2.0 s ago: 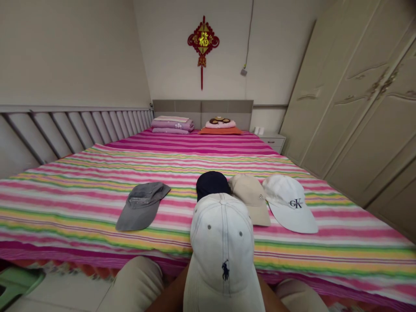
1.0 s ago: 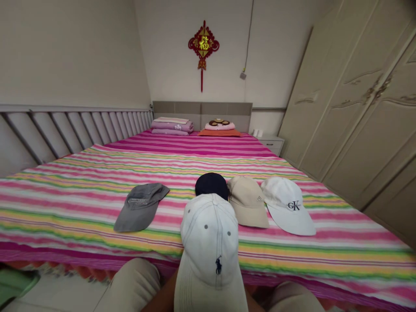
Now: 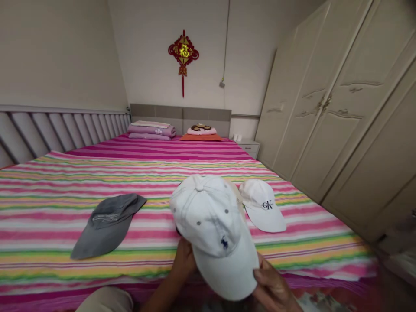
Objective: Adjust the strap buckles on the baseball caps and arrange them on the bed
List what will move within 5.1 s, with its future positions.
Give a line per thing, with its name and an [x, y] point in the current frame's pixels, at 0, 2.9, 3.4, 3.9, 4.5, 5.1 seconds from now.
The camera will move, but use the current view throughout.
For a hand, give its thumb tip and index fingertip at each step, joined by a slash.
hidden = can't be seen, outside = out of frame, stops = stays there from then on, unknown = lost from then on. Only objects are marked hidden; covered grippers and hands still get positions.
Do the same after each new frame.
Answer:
off-white cap with navy polo logo: [215, 234] [282, 209] stops
gray cap with Always lettering: [109, 224] [109, 224] [109, 224] [133, 241] [170, 273] [186, 283]
left hand: [200, 234]/[202, 229] [173, 247]/[173, 245] [96, 257]/[95, 257] [137, 278]/[132, 268] [128, 300]/[149, 293] [140, 272]/[171, 253]

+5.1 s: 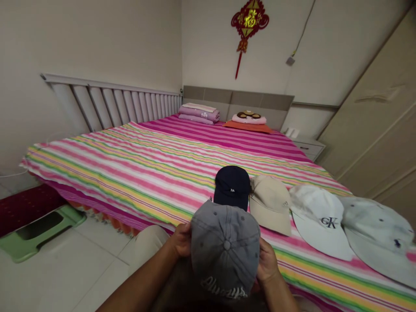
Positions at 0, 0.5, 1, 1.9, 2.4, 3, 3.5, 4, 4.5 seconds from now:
gray cap with Always lettering: [226, 252] [228, 262] [228, 277] [233, 288] [231, 289] stops
left hand: [192, 226]/[215, 223] [208, 221]/[212, 224] [218, 225]/[222, 230] [236, 241]/[232, 237] [233, 238]/[231, 234] [231, 238]/[229, 236] [231, 238]/[229, 235] stops
right hand: [251, 235]/[244, 236] [259, 248]/[252, 238] [265, 245]/[255, 248] [244, 236]/[240, 242] [241, 234]/[242, 242] [237, 241]/[234, 250] [236, 242]/[235, 249] [237, 237]/[238, 245] [235, 243]/[232, 239]

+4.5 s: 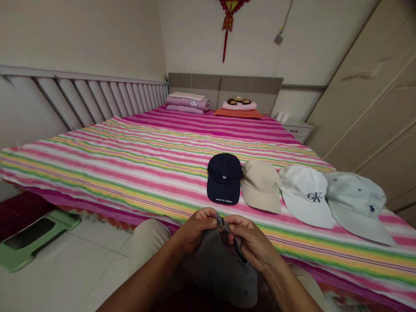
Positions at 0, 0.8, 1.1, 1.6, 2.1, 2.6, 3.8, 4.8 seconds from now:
gray cap with Always lettering: [223, 270] [222, 267] [222, 265] [219, 260] [218, 260] [222, 260] [224, 260] [224, 265]
left hand: [220, 222]/[218, 220] [221, 227]/[218, 222] [217, 220]/[218, 225] [220, 223]/[216, 227] [218, 221]/[212, 225] [221, 222]/[216, 224] [225, 227]/[221, 227] [224, 234]/[227, 236]
right hand: [227, 226]/[224, 223] [221, 225]/[223, 220] [222, 223]/[224, 218] [220, 234]/[219, 227] [221, 234]/[222, 229] [224, 224]/[228, 226] [229, 212]/[229, 218] [229, 224]/[230, 223]

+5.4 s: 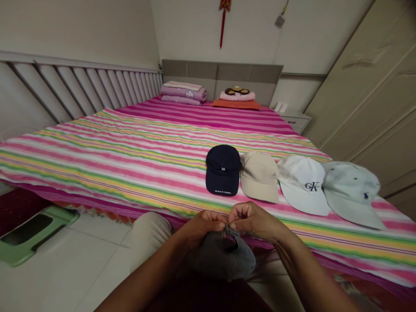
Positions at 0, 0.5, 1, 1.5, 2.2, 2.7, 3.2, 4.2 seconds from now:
left hand: [226, 227]/[228, 227] [228, 228]/[228, 229] [229, 228]/[229, 228] [220, 221]/[224, 221] [216, 219]/[216, 219] [218, 224]/[216, 223] [215, 220]/[213, 221] [219, 226]/[214, 225]
right hand: [231, 227]/[232, 224] [234, 230]/[233, 232] [230, 227]/[236, 223] [231, 230]/[223, 216] [223, 227]/[221, 223] [224, 227]/[222, 224] [226, 226]/[223, 226] [224, 229]/[224, 228]

